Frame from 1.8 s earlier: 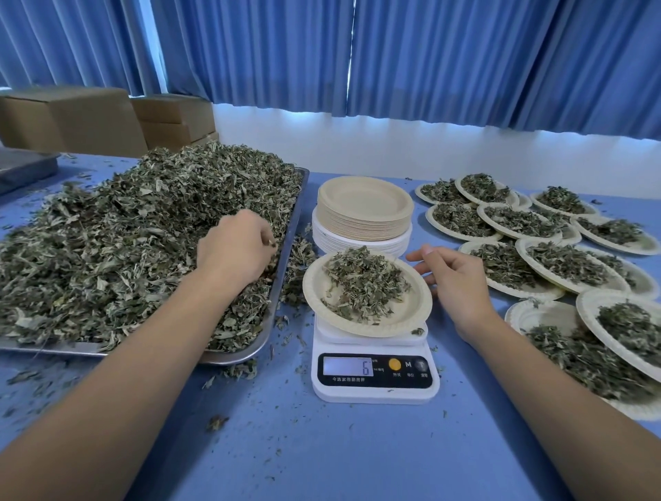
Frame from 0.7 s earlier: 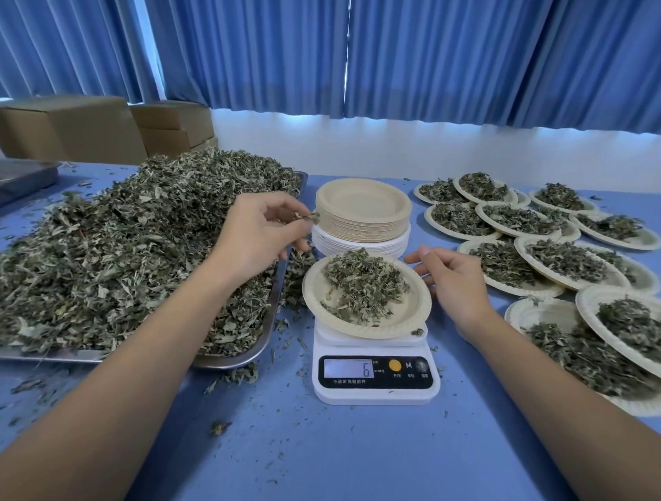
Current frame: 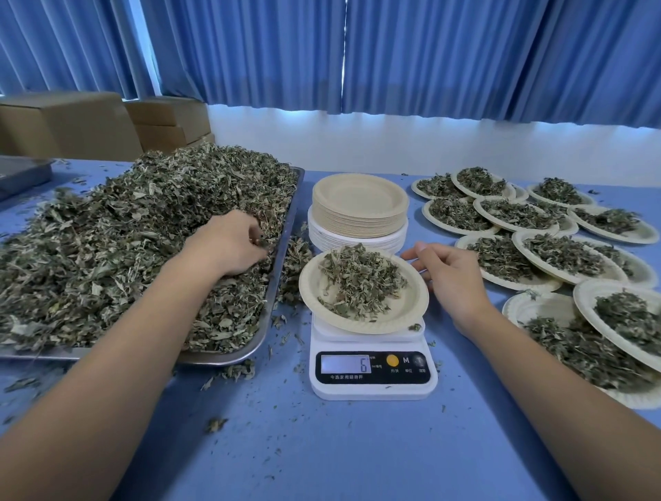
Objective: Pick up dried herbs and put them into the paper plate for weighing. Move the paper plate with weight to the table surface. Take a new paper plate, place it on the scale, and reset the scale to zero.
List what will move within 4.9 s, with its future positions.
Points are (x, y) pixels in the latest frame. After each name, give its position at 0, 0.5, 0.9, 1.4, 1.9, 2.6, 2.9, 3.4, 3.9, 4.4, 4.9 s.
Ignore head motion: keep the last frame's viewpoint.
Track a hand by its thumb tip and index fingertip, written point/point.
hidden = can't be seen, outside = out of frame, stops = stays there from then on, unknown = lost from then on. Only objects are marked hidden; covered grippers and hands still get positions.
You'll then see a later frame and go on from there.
beige paper plate: (364, 291) (364, 291) (364, 291) (366, 297) (506, 241) outside outside outside stops
left hand: (267, 251)/(262, 241) (255, 280)/(259, 269) (257, 257)/(261, 258) (331, 271)/(323, 271) (446, 222)/(448, 220) (654, 252)/(628, 237) (650, 261)/(640, 245) (615, 209)/(620, 214) (423, 166)/(425, 174) (312, 202)/(313, 209) (310, 209)/(311, 215)
right hand: (420, 243)/(403, 260) (419, 244)/(401, 260) (419, 245)/(402, 260) (407, 266)/(411, 277) (542, 220)/(543, 224) outside outside outside (446, 164)/(424, 167) (354, 220)/(357, 218) (358, 193)/(356, 194)

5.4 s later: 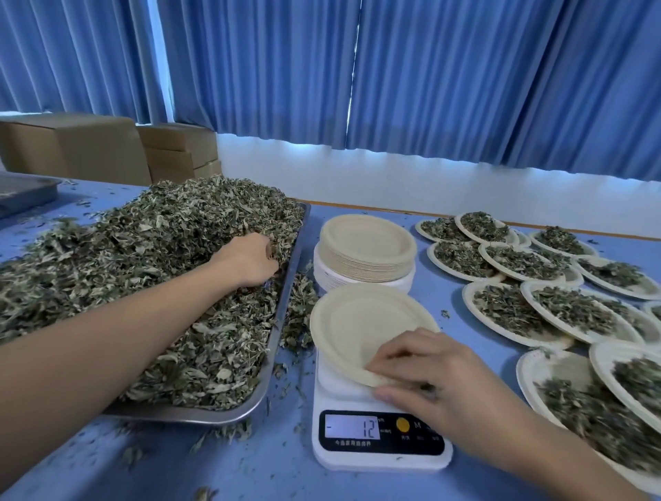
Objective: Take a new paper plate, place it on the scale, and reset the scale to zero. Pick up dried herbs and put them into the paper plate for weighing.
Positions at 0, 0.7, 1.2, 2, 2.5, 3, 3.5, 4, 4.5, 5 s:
handful of dried herbs: hidden hidden hidden (273, 247) (267, 230) (272, 229) (310, 228) (374, 326) stops
left hand: (273, 260)/(267, 261) (265, 238)/(259, 214) (271, 251)/(254, 226) (256, 260)/(274, 242) (260, 242)/(272, 209) (261, 244)/(261, 208) (298, 247)/(307, 236) (344, 313)/(376, 286) (257, 297)/(258, 280) (259, 265)/(257, 254)
right hand: (377, 389)/(364, 370) (453, 281)/(437, 282) (448, 281)/(429, 286) (440, 284)/(422, 293) (438, 284)/(421, 296) (435, 283)/(419, 296) (435, 285)/(419, 297) stops

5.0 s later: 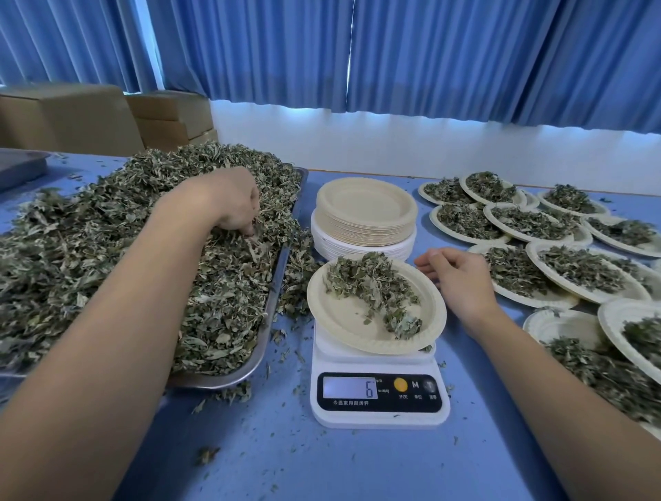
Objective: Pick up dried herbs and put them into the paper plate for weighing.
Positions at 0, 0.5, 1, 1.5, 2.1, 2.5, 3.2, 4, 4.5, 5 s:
beige paper plate: (377, 305) (377, 305) (377, 305) (377, 305) (377, 305) (377, 305) (377, 305) (377, 305) (370, 308) (538, 283)
handful of dried herbs: (374, 290) (374, 290) (374, 290) (374, 290) (374, 290) (374, 290) (374, 290) (374, 290) (370, 298) (584, 277)
pinch of dried herbs: hidden (256, 211) (310, 202) hidden hidden hidden hidden hidden hidden hidden
left hand: (253, 232)/(251, 221) (253, 216)/(257, 203) (318, 222)/(312, 204) (360, 217)/(352, 214) (264, 268)/(259, 253) (273, 223)/(273, 222) (268, 212)/(271, 212) (292, 226)/(294, 217) (338, 270)/(330, 273) (540, 248)/(528, 251)
right hand: (433, 251)/(417, 264) (432, 251)/(418, 264) (431, 250)/(417, 264) (433, 250)/(417, 264) (432, 251)/(416, 264) (432, 250)/(418, 264) (432, 249)/(416, 263) (432, 249)/(417, 265) (418, 282)/(423, 288) (648, 272)/(652, 274)

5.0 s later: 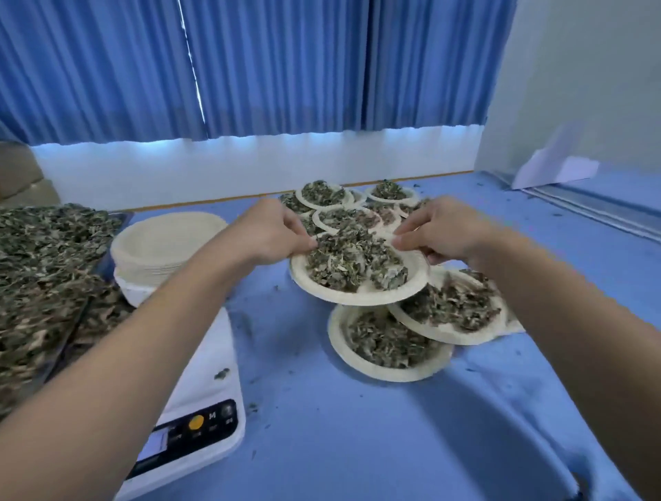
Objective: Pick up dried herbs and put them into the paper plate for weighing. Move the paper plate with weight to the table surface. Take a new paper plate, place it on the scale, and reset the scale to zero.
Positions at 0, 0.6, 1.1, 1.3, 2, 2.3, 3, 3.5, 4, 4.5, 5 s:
beige paper plate: (358, 269) (522, 280) (505, 280) (505, 280) (505, 280) hidden hidden hidden hidden hidden hidden
handful of dried herbs: (354, 260) (549, 273) (533, 276) (533, 276) hidden hidden hidden hidden hidden hidden hidden
left hand: (316, 245)/(308, 251) (516, 256)/(499, 245) (496, 257)/(478, 248) (461, 246)/(448, 233) (185, 223)/(187, 219) (157, 246)/(162, 254) (151, 259)/(161, 258) (133, 254)/(156, 251) (140, 255)/(147, 254) (138, 253)/(132, 262) (140, 254)/(134, 264)
right hand: (394, 244)/(397, 245) (586, 267)/(586, 268) (569, 254)/(572, 263) (533, 226)/(522, 230) (205, 230)/(200, 227) (164, 263)/(170, 264) (166, 261)/(164, 260) (161, 254)/(162, 252) (161, 251)/(155, 250) (165, 250)/(168, 256) (157, 251)/(162, 259)

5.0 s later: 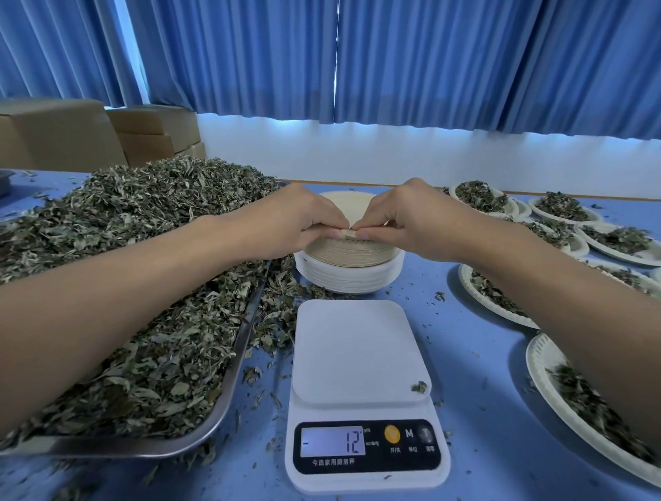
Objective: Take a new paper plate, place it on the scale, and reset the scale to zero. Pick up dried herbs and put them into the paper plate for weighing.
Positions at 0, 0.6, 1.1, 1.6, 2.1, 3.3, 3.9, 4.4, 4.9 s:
beige paper plate: (349, 212) (351, 203) (354, 208) (374, 268) (363, 335) stops
handful of dried herbs: hidden hidden hidden hidden hidden (254, 234) (243, 218) (351, 264) (348, 316)
left hand: (342, 230)/(330, 238) (350, 215)/(352, 220) (332, 201)/(336, 197) (323, 256)/(325, 241) (266, 243)/(254, 243) (237, 247)/(247, 240) (217, 228)/(233, 199) (360, 272)/(360, 248) (292, 250)/(293, 232)
right hand: (357, 231)/(355, 240) (377, 215)/(370, 215) (369, 198)/(384, 204) (412, 266)/(402, 254) (407, 263)/(401, 296) (436, 267)/(414, 299) stops

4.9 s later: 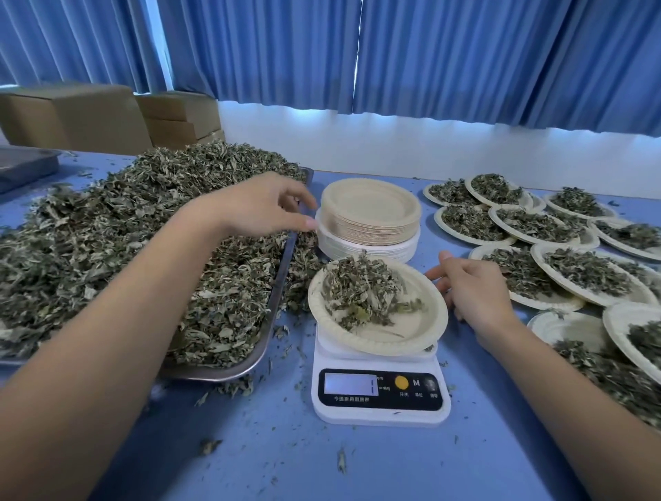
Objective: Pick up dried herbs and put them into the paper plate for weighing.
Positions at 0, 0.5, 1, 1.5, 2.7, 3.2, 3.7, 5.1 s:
beige paper plate: (378, 306) (378, 306) (378, 306) (378, 306) (378, 306) (378, 306) (378, 306) (644, 268)
handful of dried herbs: (365, 290) (365, 290) (365, 290) (365, 290) (365, 290) (365, 290) (365, 290) (628, 260)
pinch of dried herbs: hidden hidden (272, 220) (272, 194) hidden hidden hidden hidden
left hand: (319, 226)/(320, 211) (266, 259)/(267, 230) (277, 233)/(266, 209) (270, 199)/(270, 186) (311, 201)/(308, 205) (256, 263)/(259, 252) (292, 217)/(295, 219) (580, 240)/(568, 240)
right hand: (445, 250)/(427, 279) (444, 251)/(427, 281) (443, 251)/(425, 281) (442, 251)/(425, 282) (440, 253)/(425, 283) (440, 253)/(426, 282) (439, 249)/(424, 273) outside

